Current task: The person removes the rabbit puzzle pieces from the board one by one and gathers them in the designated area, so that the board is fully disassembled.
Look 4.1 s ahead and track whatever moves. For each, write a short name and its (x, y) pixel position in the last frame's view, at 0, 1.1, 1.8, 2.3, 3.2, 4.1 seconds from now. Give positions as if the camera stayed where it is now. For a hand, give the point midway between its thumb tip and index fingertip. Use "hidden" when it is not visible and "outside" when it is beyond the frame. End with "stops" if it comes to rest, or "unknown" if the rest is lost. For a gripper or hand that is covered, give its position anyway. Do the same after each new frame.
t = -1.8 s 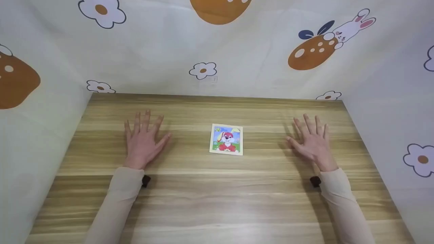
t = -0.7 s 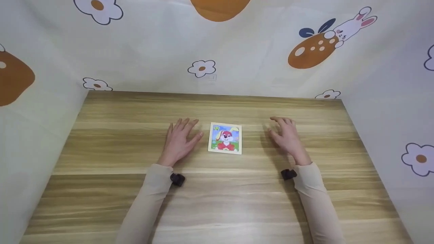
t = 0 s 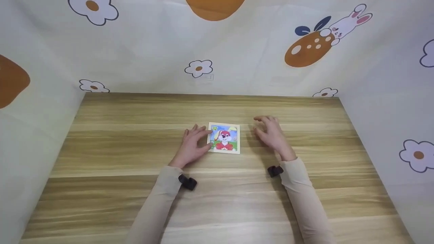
right hand: (252, 125) (224, 128) (211, 129) stops

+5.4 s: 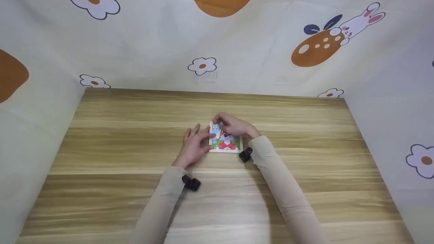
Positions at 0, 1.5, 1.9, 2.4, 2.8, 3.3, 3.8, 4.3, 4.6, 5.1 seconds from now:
blue corner puzzle piece with yellow-green motif: (216, 127) (226, 124) (234, 123) (244, 124) (252, 124) (258, 123) stops
left hand: (211, 143) (212, 143) (215, 142) (221, 143) stops
right hand: (216, 129) (223, 123) (232, 122) (243, 122) (250, 122) (257, 121) (257, 121) (257, 121) (258, 121) (251, 121)

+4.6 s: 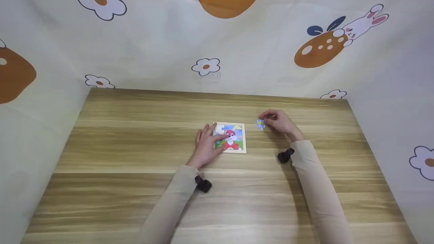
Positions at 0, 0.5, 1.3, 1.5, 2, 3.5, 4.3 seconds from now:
right hand: (260, 121) (254, 122) (237, 123) (233, 124) (225, 126) (225, 127) (230, 125)

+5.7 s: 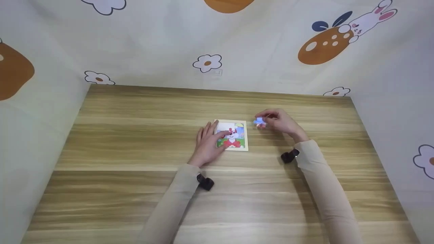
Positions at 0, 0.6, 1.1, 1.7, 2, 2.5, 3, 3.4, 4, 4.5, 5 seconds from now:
blue puzzle piece with red rabbit head top: (260, 122) (271, 120) stops
right hand: (257, 120) (270, 119) (271, 119) (272, 119) (273, 119) (272, 119) (272, 117) (267, 117) (253, 121) (237, 123) (235, 128)

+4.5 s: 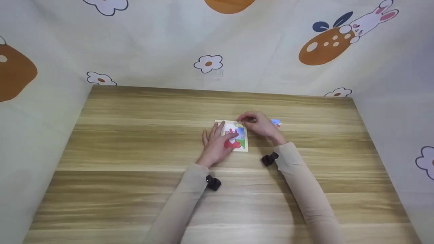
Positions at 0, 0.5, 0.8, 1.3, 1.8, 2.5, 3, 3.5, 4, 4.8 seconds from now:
blue corner puzzle piece with yellow sun: (240, 127) (240, 128) (241, 128) (241, 128) (241, 127) (248, 126) (257, 127) (269, 125) (282, 124) (286, 124)
right hand: (238, 124) (235, 129) (236, 130) (236, 131) (239, 125) (248, 124) (256, 124) (270, 123) (282, 122) (286, 121)

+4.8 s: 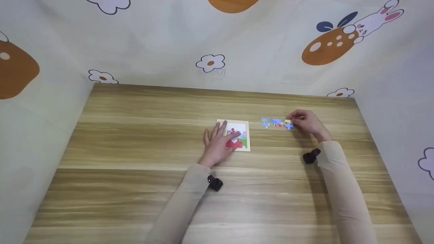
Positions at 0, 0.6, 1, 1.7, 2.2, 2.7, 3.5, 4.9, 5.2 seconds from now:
pale blue and green edge puzzle piece: (243, 136) (243, 136) (243, 136) (243, 136) (243, 136) (243, 136) (245, 135) (252, 136) (261, 137)
right hand: (288, 121) (288, 121) (286, 121) (268, 126) (250, 134) (243, 140) (243, 137) (254, 135) (262, 135)

